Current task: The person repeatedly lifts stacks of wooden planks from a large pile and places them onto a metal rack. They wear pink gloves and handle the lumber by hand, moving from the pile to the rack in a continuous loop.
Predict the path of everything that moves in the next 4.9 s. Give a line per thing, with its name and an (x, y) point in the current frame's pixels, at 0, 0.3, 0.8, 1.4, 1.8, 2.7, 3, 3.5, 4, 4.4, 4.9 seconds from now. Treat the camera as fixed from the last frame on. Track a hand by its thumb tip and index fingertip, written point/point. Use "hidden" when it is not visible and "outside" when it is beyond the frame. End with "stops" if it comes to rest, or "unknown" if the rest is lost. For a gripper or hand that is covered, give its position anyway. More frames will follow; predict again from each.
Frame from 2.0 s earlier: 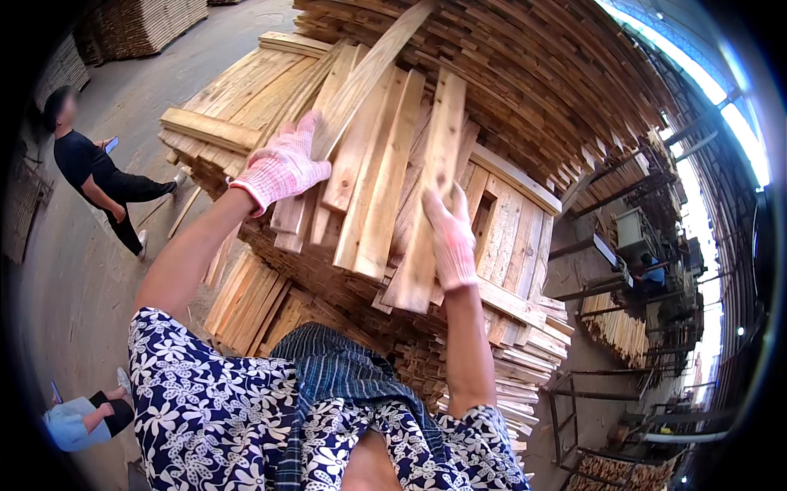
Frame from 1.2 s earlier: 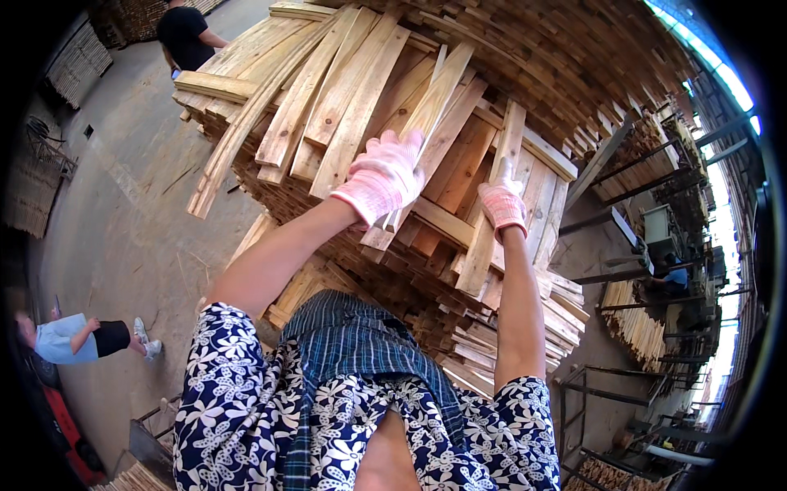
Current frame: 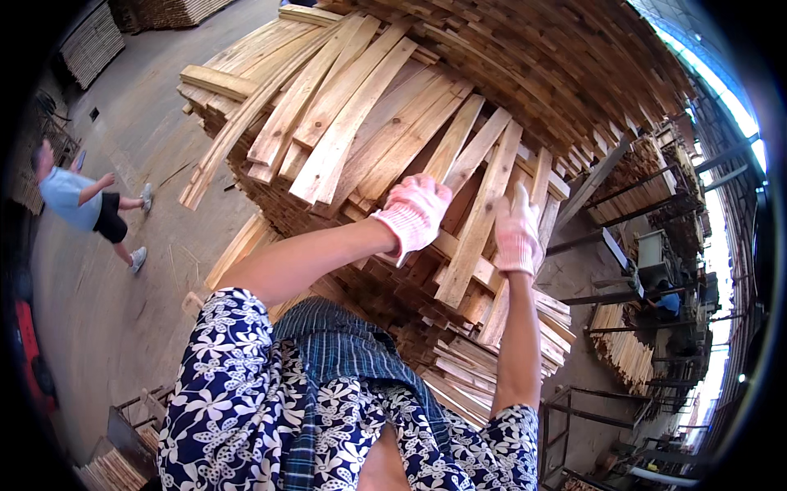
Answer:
narrow wooden plank: (529, 233) (529, 233) (529, 233) (529, 233) (529, 233) (529, 233) (529, 233) (529, 233) (529, 233) (529, 233) (561, 264)
thin pale wooden plank: (457, 176) (458, 176) (433, 155) hidden hidden hidden hidden hidden hidden hidden hidden
wide pale wooden plank: (350, 120) (350, 120) (350, 120) (335, 104) (321, 93) (523, 198) (481, 191) (356, 75) (435, 113) (503, 212) hidden
pair of wooden planks: (299, 88) (299, 88) (299, 88) (316, 89) (347, 105) (321, 86) (333, 95) (340, 98) (343, 98) (359, 100) (519, 226)
left hand: (429, 224)/(432, 186) (437, 228)/(440, 195) (427, 187)/(430, 165) (340, 85)/(324, 66) (357, 98)/(343, 88) (342, 71)/(330, 58) (347, 86)/(336, 73) (356, 82)/(347, 74) (368, 100)/(357, 63) (373, 98)/(384, 68) (547, 211)/(552, 182)
right hand: (502, 199)/(521, 183) (481, 183)/(503, 176) (473, 176)/(498, 168) (377, 91)/(401, 84) (397, 106)/(434, 87) (528, 205)/(560, 184) (489, 196)/(513, 181) (424, 112)/(449, 89) (445, 147)/(478, 117) (514, 208)/(531, 205) (546, 260)/(570, 248)

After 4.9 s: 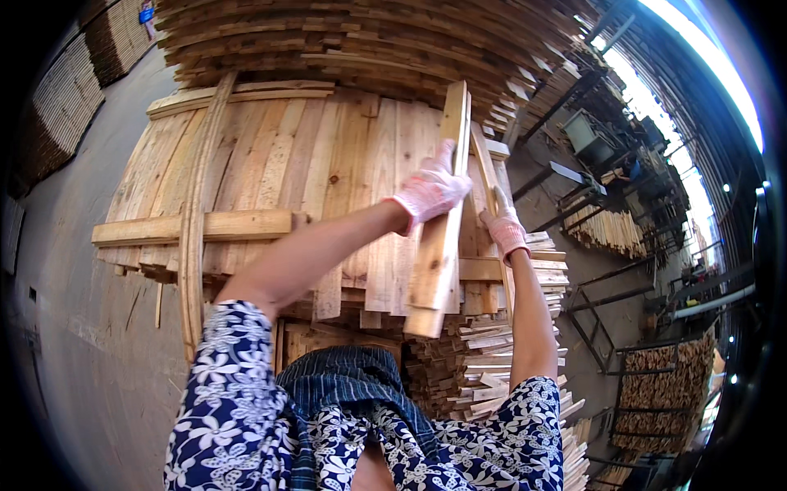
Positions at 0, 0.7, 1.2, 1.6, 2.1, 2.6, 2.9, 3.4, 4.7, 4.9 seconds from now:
narrow wooden plank: (497, 215) (498, 232) (226, 218) hidden hidden hidden hidden hidden hidden hidden
pair of wooden planks: (441, 209) (460, 215) hidden hidden hidden hidden hidden hidden hidden hidden
bundle of wooden planks: hidden hidden hidden hidden hidden (512, 423) (514, 423) (521, 405) (557, 334) (534, 252)
left hand: (458, 181)/(449, 149) (471, 190)/(463, 177) (269, 104)/(263, 93) (510, 212)/(517, 196) (514, 439)/(516, 433) (493, 435)/(501, 405) (492, 437)/(503, 401) (514, 394)/(501, 392) (530, 373)/(530, 334) (505, 326)/(489, 273)
right hand: (481, 212)/(497, 187) (498, 195)/(506, 173) (261, 134)/(261, 125) (406, 230)/(424, 204) (431, 474)/(429, 472) (464, 460)/(436, 457) (471, 456)/(438, 460) (487, 442)/(488, 442) (553, 371)/(549, 358) (537, 306)/(538, 285)

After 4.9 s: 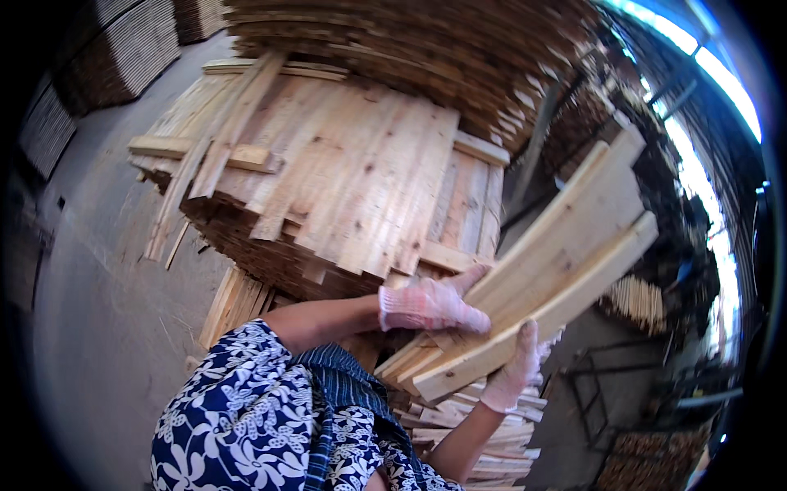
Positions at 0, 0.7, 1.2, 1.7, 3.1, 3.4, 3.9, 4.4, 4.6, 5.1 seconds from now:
bundle of wooden planks: (541, 270) (381, 184) (361, 189) (350, 186) (368, 185) (365, 182) (345, 185) hidden hidden hidden
bunch of short wooden slats: hidden hidden hidden hidden hidden hidden hidden (389, 185) (430, 209) (526, 230)
left hand: (486, 332)/(489, 279) (354, 197)/(343, 160) (346, 199)/(337, 159) (351, 191)/(345, 161) (464, 209)/(449, 164) (373, 201)/(363, 167) (337, 195)/(336, 169) (399, 171)/(375, 151) (427, 213)/(406, 184) (313, 171)/(309, 140)
right hand: (528, 325)/(538, 310) (428, 194)/(455, 170) (464, 204)/(494, 186) (418, 140)/(441, 124) (487, 168)/(486, 158) (493, 196)/(496, 189) (396, 175)/(415, 152) (397, 151)/(388, 150) (434, 185)/(436, 164) (515, 238)/(516, 220)

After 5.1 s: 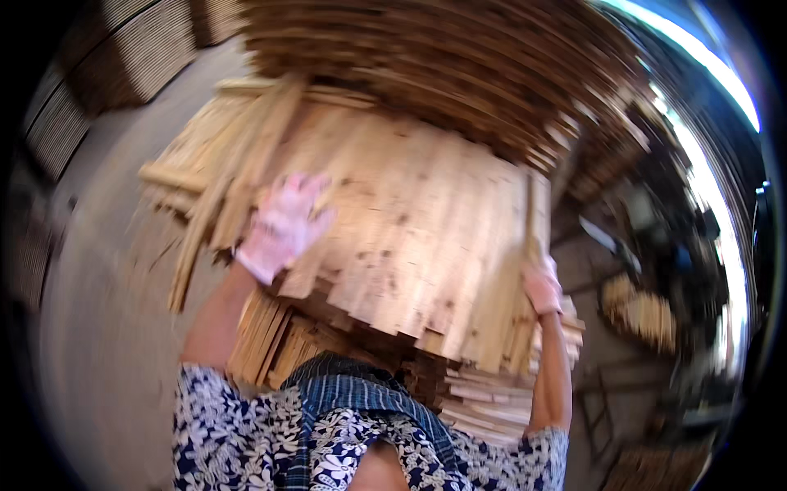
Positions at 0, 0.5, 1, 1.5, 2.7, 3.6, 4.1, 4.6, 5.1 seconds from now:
bunch of long wooden strips: (231, 169) (211, 172) (230, 175) (183, 242) (336, 327) (304, 313) (352, 267) (392, 275) (399, 278)
bunch of short wooden slats: (534, 264) (523, 252) (524, 249) (435, 158) (435, 154) (440, 145) stops
left hand: (326, 216)/(320, 184) (229, 158)/(219, 145) (252, 146)/(243, 122) (199, 246)/(194, 240) (349, 318)/(363, 320) (354, 330)/(370, 318) (355, 307)/(359, 270) (315, 276)/(338, 238) (359, 286)/(388, 259)
right hand: (524, 270)/(525, 251) (519, 248)/(528, 232) (516, 246)/(528, 222) (453, 171)/(443, 152) (455, 180)/(448, 165) (427, 362)/(407, 308) (427, 304)/(416, 271) (373, 290)/(372, 254) (473, 312)/(471, 279)

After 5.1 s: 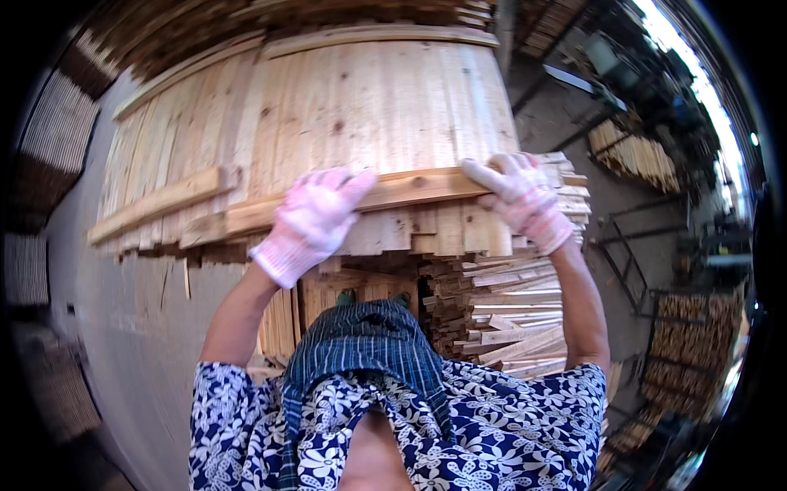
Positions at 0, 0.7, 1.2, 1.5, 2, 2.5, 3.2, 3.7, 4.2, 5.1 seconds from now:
bunch of long wooden strips: (387, 193) (342, 194) stops
light wooden plank: hidden hidden hidden hidden (514, 278) (564, 273) (127, 189) (152, 156) (161, 150) (155, 148)
yellowish wooden slat: hidden hidden hidden (545, 365) (543, 369) (597, 331) (200, 116) (199, 136) (199, 129) (199, 129)
short wooden slat: hidden hidden hidden hidden hidden hidden hidden hidden (257, 39) (389, 41)
left hand: (348, 219)/(367, 177) (399, 273)/(425, 239) (472, 267)/(483, 242) (474, 246)/(478, 224) (484, 317)/(477, 306) (496, 332)/(496, 292) (143, 210)/(132, 206) (161, 146)/(150, 139) (169, 150)/(157, 134) (160, 161)/(147, 147)
right hand: (482, 201)/(467, 166) (543, 255)/(558, 249) (503, 365)/(515, 371) (508, 355)/(527, 382) (506, 372)/(524, 388) (550, 343)/(570, 352) (231, 165)/(250, 112) (193, 145)/(208, 102) (320, 66)/(303, 30) (440, 45)/(424, 26)

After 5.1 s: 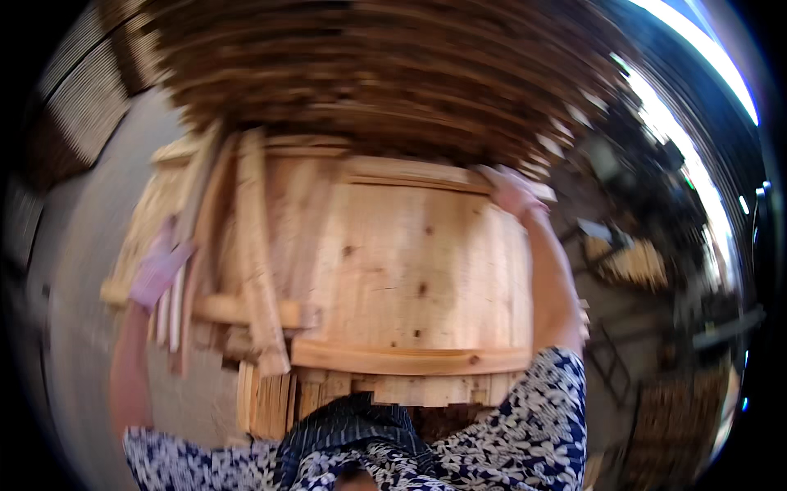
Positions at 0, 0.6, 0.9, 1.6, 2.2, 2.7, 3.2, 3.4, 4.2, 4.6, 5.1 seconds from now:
light wooden plank: (182, 227) (182, 235) (177, 242) (154, 224) (106, 217) (127, 234) (139, 227) (138, 230) (140, 235) (140, 233) (136, 229)
light wooden plank: (180, 248) (182, 249) (173, 260) (167, 261) (167, 261) (167, 261) (167, 261) (167, 261) (167, 261) (167, 261) (169, 245)
thick wooden spacer slat: (209, 307) (209, 307) (209, 307) (190, 303) (177, 301) (162, 301) (168, 317) stops
wooden spacer slats: (246, 146) (246, 146) (246, 146) (246, 146) (246, 146) (246, 146) (244, 149) (256, 147) (246, 137) (236, 143) (203, 144)
left hand: (187, 247)/(173, 219) (200, 236)/(184, 206) (196, 235)/(184, 207) (165, 230)/(153, 205) (123, 216)/(114, 203) (145, 226)/(140, 217) (160, 229)/(151, 224) (158, 232)/(149, 228) (159, 228)/(151, 227) (160, 228)/(152, 224) (212, 228)/(208, 191)
right hand: (491, 191)/(479, 167) (505, 195)/(486, 162) (384, 204)/(359, 171) (146, 320)/(149, 312) (165, 321)/(148, 285) (158, 321)/(140, 285) (179, 184)/(174, 157) (200, 166)/(196, 138) (203, 152)/(200, 126) (193, 156)/(191, 129) (281, 230)/(289, 189)

